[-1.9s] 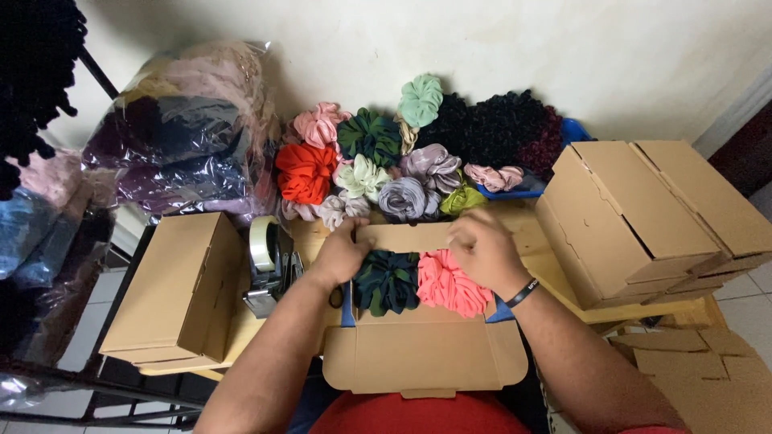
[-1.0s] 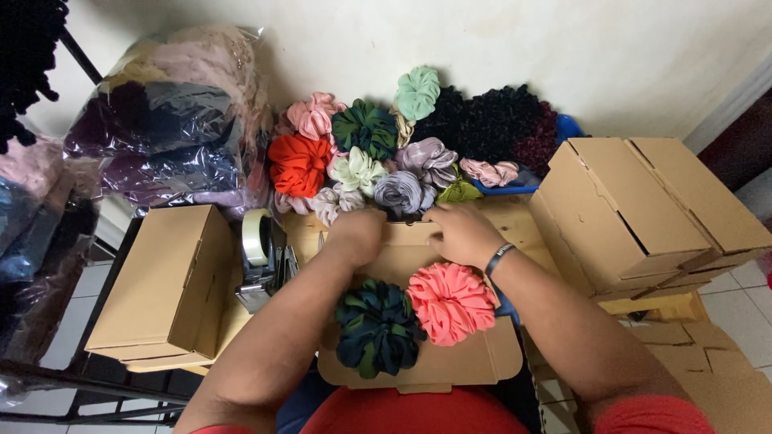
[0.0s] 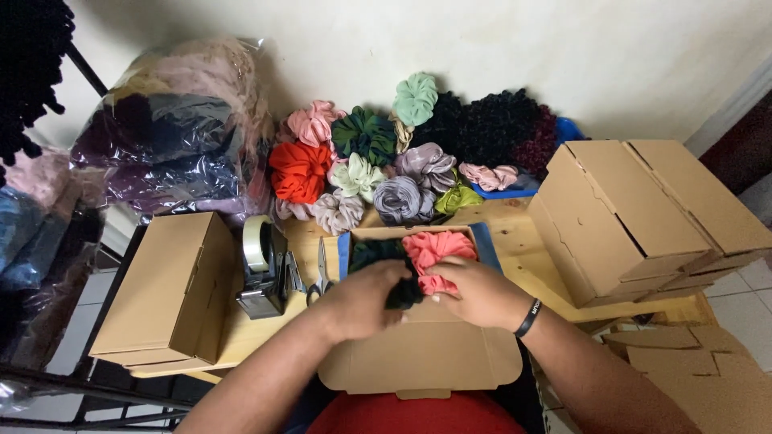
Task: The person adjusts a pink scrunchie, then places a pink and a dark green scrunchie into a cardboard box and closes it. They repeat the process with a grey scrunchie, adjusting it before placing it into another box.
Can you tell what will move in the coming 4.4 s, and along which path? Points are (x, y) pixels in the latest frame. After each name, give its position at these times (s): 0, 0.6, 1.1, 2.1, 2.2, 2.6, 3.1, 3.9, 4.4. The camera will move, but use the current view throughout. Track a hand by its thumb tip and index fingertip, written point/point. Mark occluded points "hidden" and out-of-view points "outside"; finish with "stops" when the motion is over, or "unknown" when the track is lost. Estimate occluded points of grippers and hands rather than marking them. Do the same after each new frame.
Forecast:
cardboard mailer box: (416, 301) (417, 304) (416, 303) (418, 272) (419, 277) (424, 267) (427, 271) (420, 272) (414, 270)
coral pink scrunchie: (439, 259) (444, 265) (444, 265) (384, 234) (376, 251) (383, 281) (397, 296) (396, 303) (385, 297)
dark green patterned scrunchie: (384, 268) (388, 265) (382, 269) (398, 294) (412, 310) (454, 306) (465, 283) (457, 291) (453, 288)
left hand: (401, 325)/(407, 279) (369, 282)/(379, 225) (386, 235)/(384, 218) (360, 286)/(347, 263) (372, 310)/(350, 283) (349, 322)/(353, 318) (361, 310)/(347, 284) (375, 288)/(372, 268) (345, 271)/(340, 254)
right hand: (438, 296)/(429, 272) (475, 304)/(478, 256) (507, 403)/(497, 392) (487, 278)/(467, 245) (487, 277)/(469, 253) (503, 214)/(485, 209) (454, 209)/(436, 194) (473, 272)/(470, 270) (491, 256)/(484, 251)

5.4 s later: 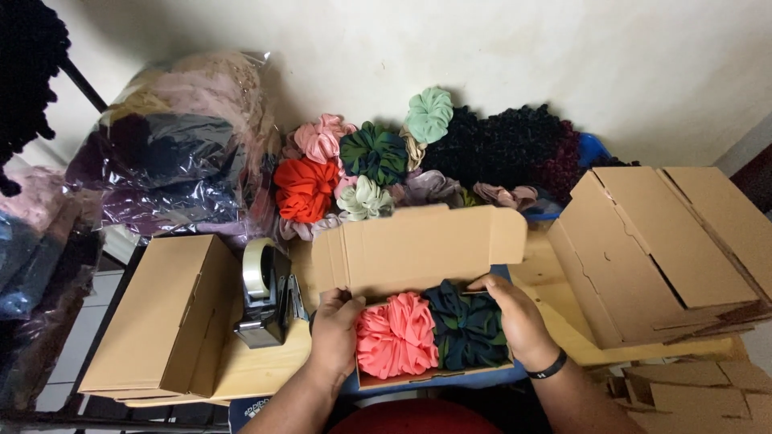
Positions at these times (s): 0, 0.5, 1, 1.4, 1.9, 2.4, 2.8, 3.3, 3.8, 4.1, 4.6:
coral pink scrunchie: (396, 335) (390, 332) (391, 326) (391, 326) (378, 324) (387, 327) (387, 327) (384, 329) (385, 328) (389, 330) (395, 329)
dark green patterned scrunchie: (467, 325) (463, 322) (464, 314) (464, 314) (464, 314) (443, 313) (457, 315) (467, 307) (468, 307) (463, 317) (467, 321)
left hand: (362, 301)/(355, 300) (326, 306)/(334, 296) (339, 308)/(345, 282) (341, 287)/(341, 276) (346, 251)/(348, 243) (333, 278)/(341, 250) (351, 273)/(344, 249) (352, 275)/(352, 256) (359, 303)/(353, 280) (359, 288)/(348, 269) (377, 288)/(369, 299)
right hand: (493, 282)/(474, 292) (530, 288)/(497, 267) (508, 282)/(503, 289) (491, 282)/(494, 256) (381, 361)/(367, 340) (444, 322)/(434, 307) (470, 312)/(468, 301) (399, 354)/(404, 319) (409, 346)/(410, 315) (477, 315)/(479, 288) (503, 282)/(493, 273)

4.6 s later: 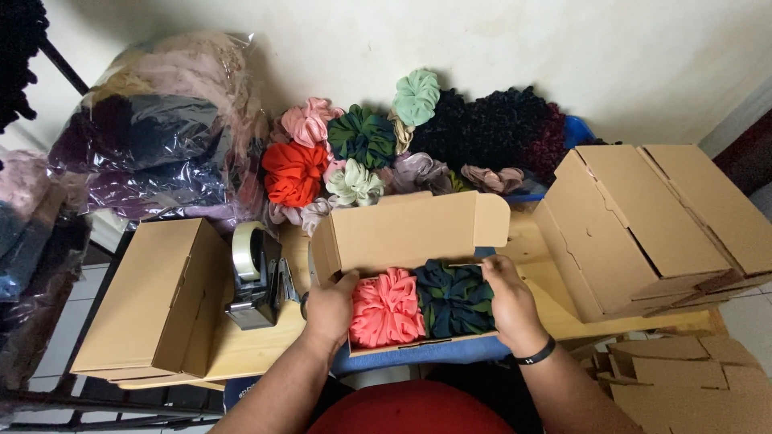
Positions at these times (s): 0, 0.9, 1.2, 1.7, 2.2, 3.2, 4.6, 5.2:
cardboard mailer box: (417, 280) (418, 293) (418, 297) (421, 298) (422, 295) (418, 300) (413, 296) (415, 303)
left hand: (367, 268)/(360, 279) (338, 290)/(347, 268) (341, 298)/(351, 273) (340, 290)/(357, 274) (339, 281)/(350, 268) (333, 288)/(347, 266) (408, 333)/(403, 313) (403, 360)/(407, 329)
right hand: (489, 259)/(480, 252) (506, 267)/(490, 245) (492, 271)/(486, 260) (493, 277)/(485, 243) (501, 264)/(487, 236) (499, 278)/(483, 247) (443, 325)/(448, 306) (455, 343)/(446, 314)

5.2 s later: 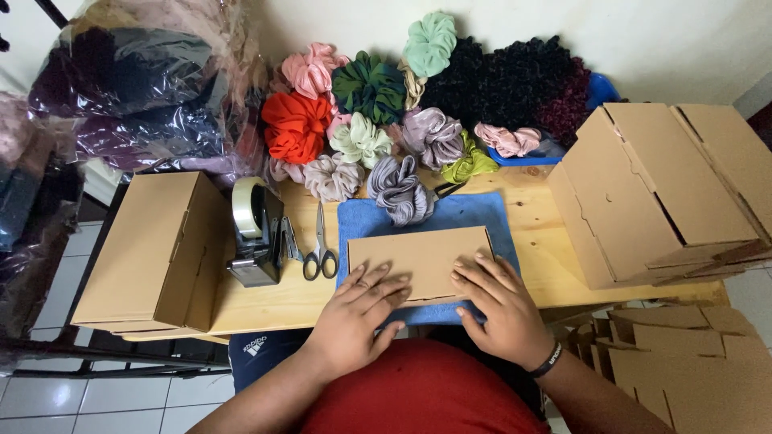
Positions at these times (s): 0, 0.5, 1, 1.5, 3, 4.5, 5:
cardboard mailer box: (420, 265) (420, 262) (419, 266) (422, 239) (488, 244) (728, 130) (728, 130)
left hand: (405, 321)/(410, 292) (405, 306)/(413, 256) (400, 321)/(379, 249) (375, 291)/(367, 214) (360, 280)/(361, 252) (373, 287)/(371, 255) (338, 287)/(339, 253)
right hand: (458, 307)/(451, 277) (425, 308)/(430, 246) (457, 304)/(460, 243) (464, 270)/(458, 219) (542, 315)/(555, 243) unknown

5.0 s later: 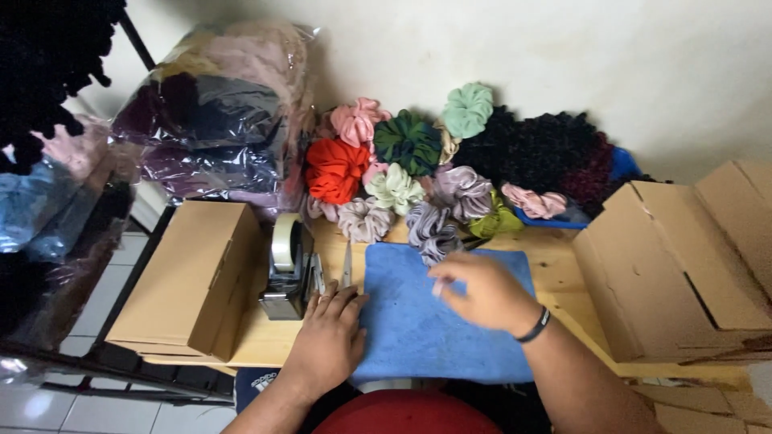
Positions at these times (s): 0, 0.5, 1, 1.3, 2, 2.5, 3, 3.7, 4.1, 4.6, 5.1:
grey satin scrunchie: (433, 231) (433, 231) (436, 245) (430, 237) (423, 247) (426, 250) (436, 241) (432, 237) (424, 236) (420, 247) (427, 227)
small black thread snips: (475, 242) (464, 243) (469, 242) (488, 223) (454, 236) (461, 249) (470, 237) hidden hidden (461, 227) (463, 253)
left hand: (362, 332)/(366, 297) (386, 304)/(392, 273) (419, 268)/(433, 249) (418, 244)/(420, 232) (424, 236)/(410, 223) (424, 238)/(415, 233) (450, 257)/(428, 221) (430, 236)/(431, 232) (399, 218)/(415, 227) (429, 254)/(426, 230) (401, 214)/(431, 223)
right hand: (442, 286)/(432, 273) (471, 246)/(459, 243) (468, 244)/(462, 237) (482, 227)/(486, 224) (465, 249)/(453, 229) (435, 258)/(444, 226) (455, 237)/(448, 222) (434, 243)/(433, 210) (429, 236)/(429, 220) (461, 230)/(453, 217) (452, 258)/(426, 239)

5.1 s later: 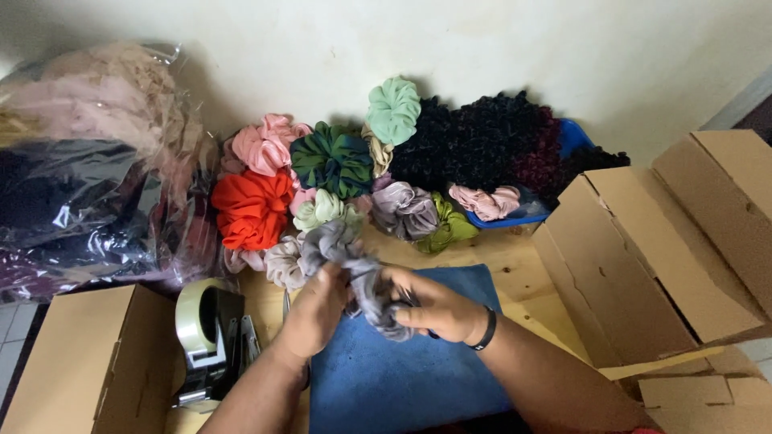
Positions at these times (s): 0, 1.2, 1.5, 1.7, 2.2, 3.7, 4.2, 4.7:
grey satin scrunchie: (359, 277) (382, 288) (364, 264) (355, 264) (377, 290) (377, 291) (369, 274) (381, 286)
small black thread snips: (408, 299) (417, 252) (403, 258) (412, 247) (415, 244) (404, 293) (412, 278) (416, 272)
left hand: (324, 270)/(368, 264) (380, 295)/(371, 264) (357, 287)/(352, 255) (359, 284)/(343, 247) (382, 319)/(394, 290) (366, 287)/(373, 260) (383, 304)/(389, 273) (392, 325)/(404, 290)
right hand: (394, 314)/(365, 285) (413, 253)/(402, 251) (397, 273)/(390, 228) (408, 260)/(398, 224) (413, 251)/(402, 228) (387, 307)/(376, 281) (398, 279)/(386, 271) (397, 275)/(398, 272)

